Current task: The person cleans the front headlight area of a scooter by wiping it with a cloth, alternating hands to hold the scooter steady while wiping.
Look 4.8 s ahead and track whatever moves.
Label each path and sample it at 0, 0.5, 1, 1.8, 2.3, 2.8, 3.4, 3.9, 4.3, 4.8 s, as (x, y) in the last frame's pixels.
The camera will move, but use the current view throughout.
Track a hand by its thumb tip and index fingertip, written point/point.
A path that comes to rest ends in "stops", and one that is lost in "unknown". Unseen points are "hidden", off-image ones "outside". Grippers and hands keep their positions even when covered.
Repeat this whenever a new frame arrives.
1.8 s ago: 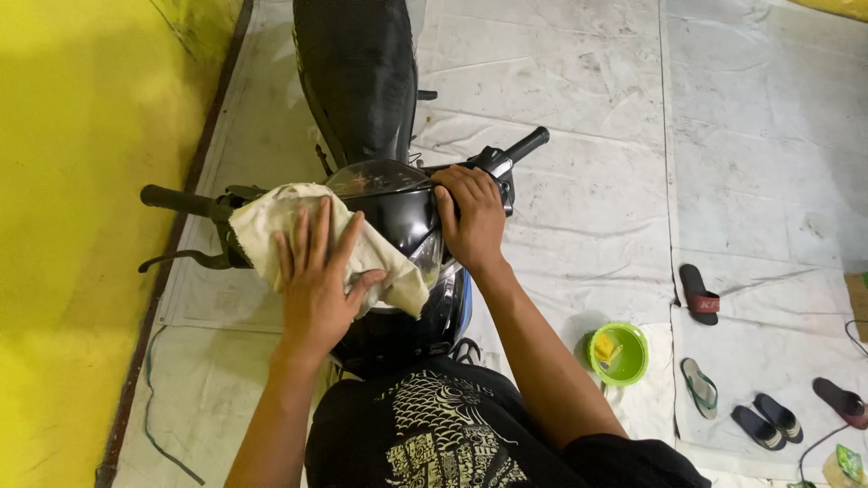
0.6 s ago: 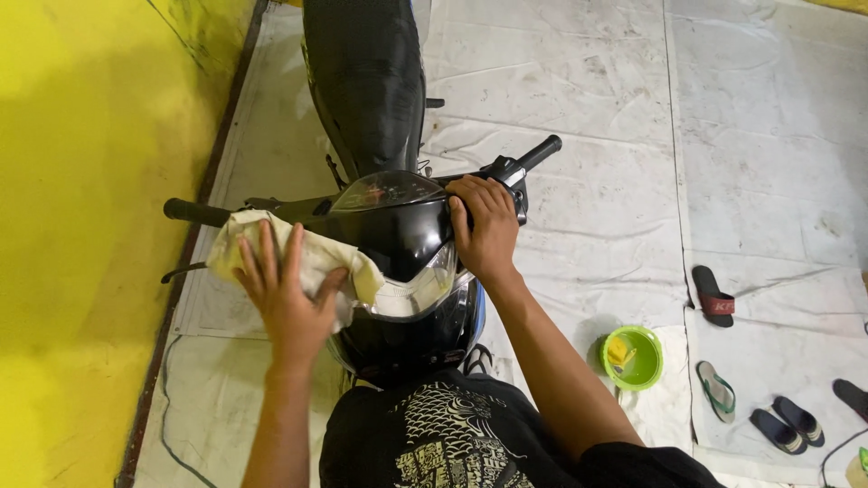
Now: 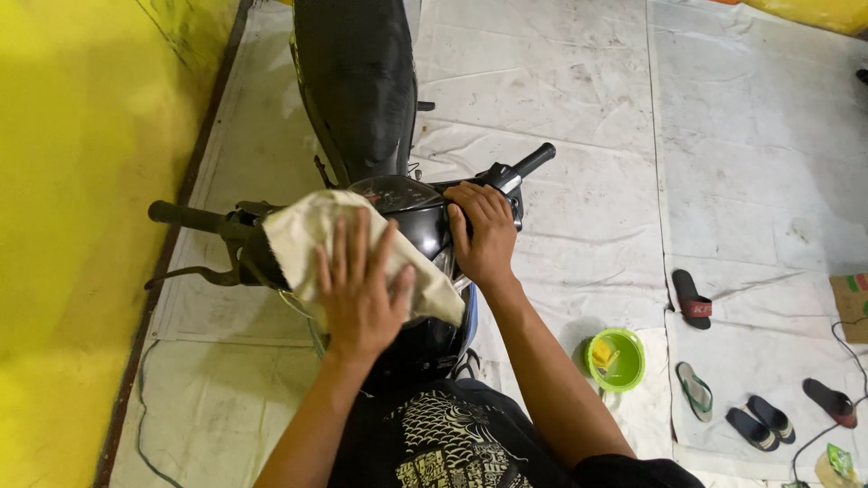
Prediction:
cream cleaning cloth: (355, 258) (281, 253) (325, 308) (342, 328) (351, 324) (316, 311) (346, 319) (383, 326) (344, 315) (340, 296)
left hand: (409, 265)/(387, 220) (325, 250)/(308, 226) (353, 314)/(299, 293) (320, 317)/(315, 306) (332, 313)/(319, 314) (296, 298)/(287, 297) (324, 307)/(311, 304) (362, 317)/(341, 311) (380, 312)/(336, 289) (394, 299)/(344, 264)

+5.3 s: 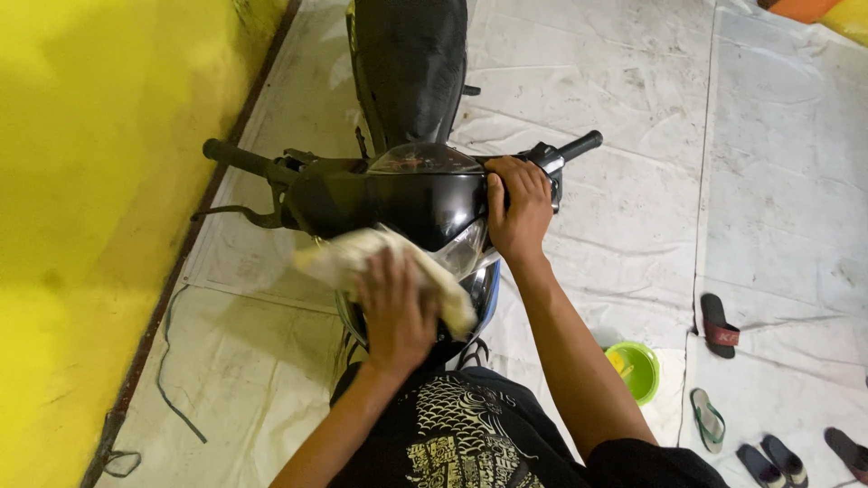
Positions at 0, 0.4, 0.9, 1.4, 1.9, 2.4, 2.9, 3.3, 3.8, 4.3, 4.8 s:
cream cleaning cloth: (388, 274) (374, 272) (414, 279) (416, 274) (396, 270) (402, 276) (404, 277) (386, 292) (431, 273) (428, 271) (422, 270)
left hand: (444, 297)/(402, 249) (436, 286)/(389, 244) (435, 304)/(439, 272) (404, 253)/(406, 231) (336, 163)/(334, 143) (354, 159)/(357, 158) (352, 162)/(353, 159) (351, 163)/(351, 161) (386, 242)/(355, 148) (387, 240)/(354, 155) (388, 240)/(348, 157)
right hand: (494, 174)/(491, 163) (494, 174)/(491, 163) (497, 243)/(492, 238) (454, 280)/(462, 263) (441, 281)/(446, 259) (447, 274)/(445, 260) (453, 267)/(448, 250) (420, 282)/(413, 273) (419, 278)/(422, 260) (430, 272)/(431, 260) (425, 270)/(429, 257)

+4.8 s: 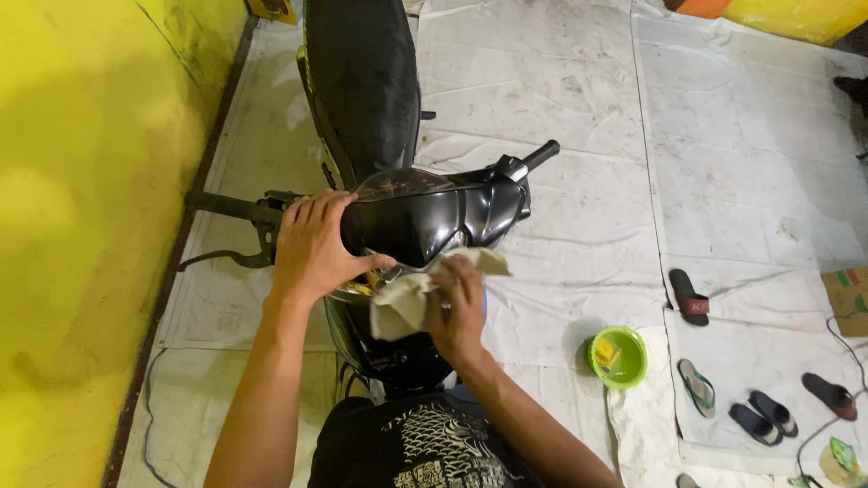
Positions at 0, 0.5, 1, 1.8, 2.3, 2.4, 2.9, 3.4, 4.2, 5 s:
cream cleaning cloth: (429, 289) (427, 291) (424, 302) (428, 304) (441, 309) (481, 276) (484, 212) (479, 198) (461, 210) (455, 204)
right hand: (431, 288)/(433, 275) (426, 299)/(427, 286) (422, 317)/(423, 305) (421, 319)/(425, 309) (495, 287)/(490, 265) (539, 266)/(543, 246) (458, 223)/(479, 188) (464, 196)/(473, 184) (448, 223)/(461, 196) (436, 216)/(454, 183)

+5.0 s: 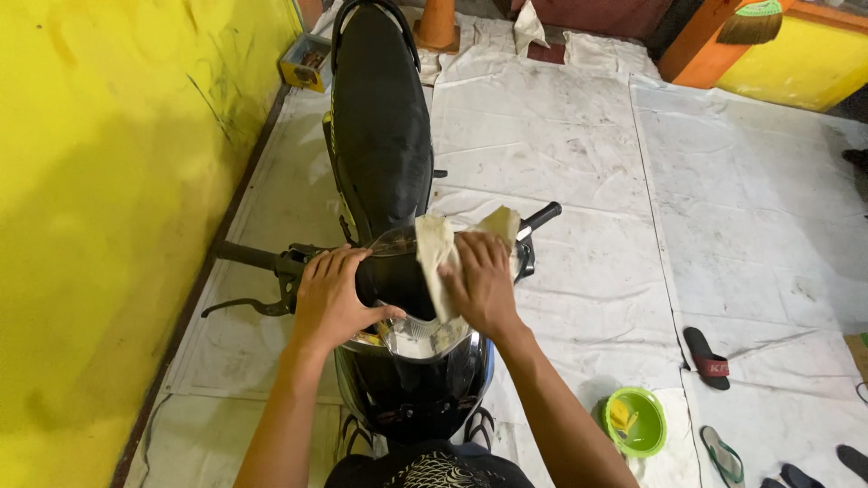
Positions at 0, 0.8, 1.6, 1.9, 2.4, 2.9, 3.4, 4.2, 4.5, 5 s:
cream cleaning cloth: (461, 255) (470, 239) (464, 262) (451, 276) (396, 296) (386, 294) (347, 295) (385, 310) (403, 305) (369, 297)
left hand: (406, 316)/(361, 249) (405, 320)/(361, 252) (408, 315)/(364, 261) (429, 321)/(395, 283) (401, 311)/(359, 277) (421, 314)/(390, 269) (394, 285)/(364, 259) (417, 287)/(386, 262) (435, 272)/(421, 250) (388, 256)/(378, 257)
right hand: (444, 266)/(461, 235) (452, 234)/(462, 238) (444, 289)/(459, 253) (442, 326)/(440, 289) (443, 317)/(442, 286) (465, 256)/(470, 233) (468, 252)/(469, 240) (474, 256)/(470, 244) (478, 252)/(471, 242) (487, 251)/(482, 241)

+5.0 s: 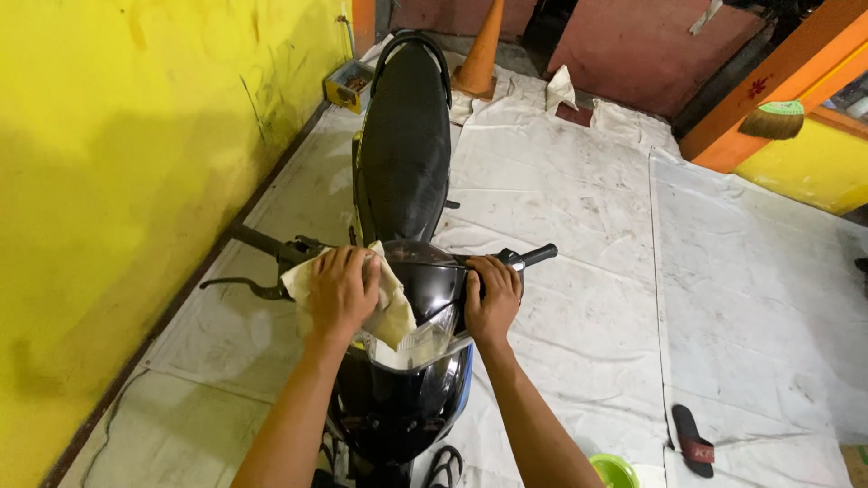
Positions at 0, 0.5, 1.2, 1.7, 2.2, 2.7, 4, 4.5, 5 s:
cream cleaning cloth: (353, 291) (344, 286) (346, 279) (343, 261) (345, 257) (351, 255) (346, 273) (348, 269) (344, 262)
left hand: (378, 257)/(369, 256) (369, 248)/(359, 251) (381, 284)/(363, 244) (374, 233)/(359, 246) (374, 226)/(360, 239) (372, 222)/(361, 246) (375, 249)/(367, 244) (376, 237)/(363, 246) (378, 239)/(363, 224)

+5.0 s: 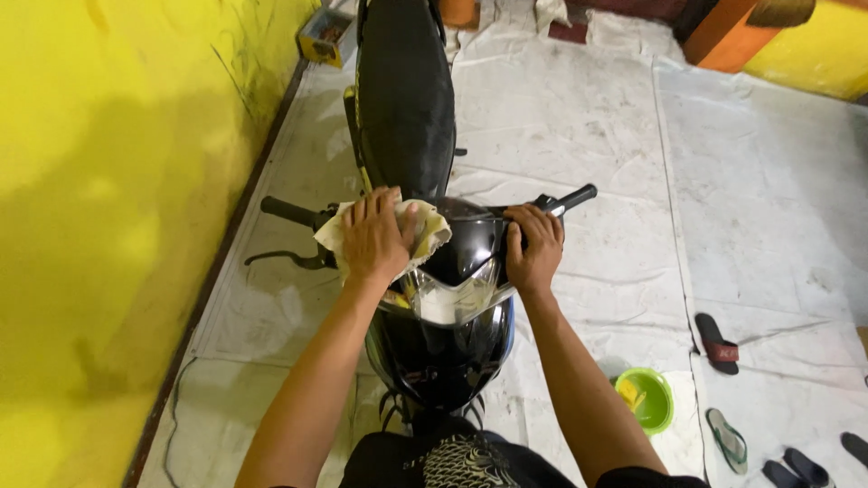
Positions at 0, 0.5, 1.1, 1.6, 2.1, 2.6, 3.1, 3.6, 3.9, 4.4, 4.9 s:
cream cleaning cloth: (382, 235) (391, 255) (366, 233) (368, 245) (380, 236) (382, 231) (385, 254) (392, 258) (388, 261) (389, 266) (352, 297)
left hand: (413, 207)/(393, 193) (423, 270)/(391, 231) (386, 214)/(373, 205) (392, 254)/(374, 222) (400, 238)/(390, 210) (407, 243)/(392, 209) (413, 242)/(403, 213) (418, 274)/(404, 237) (407, 256)/(395, 227) (401, 289)/(399, 263) (326, 309)/(320, 301)

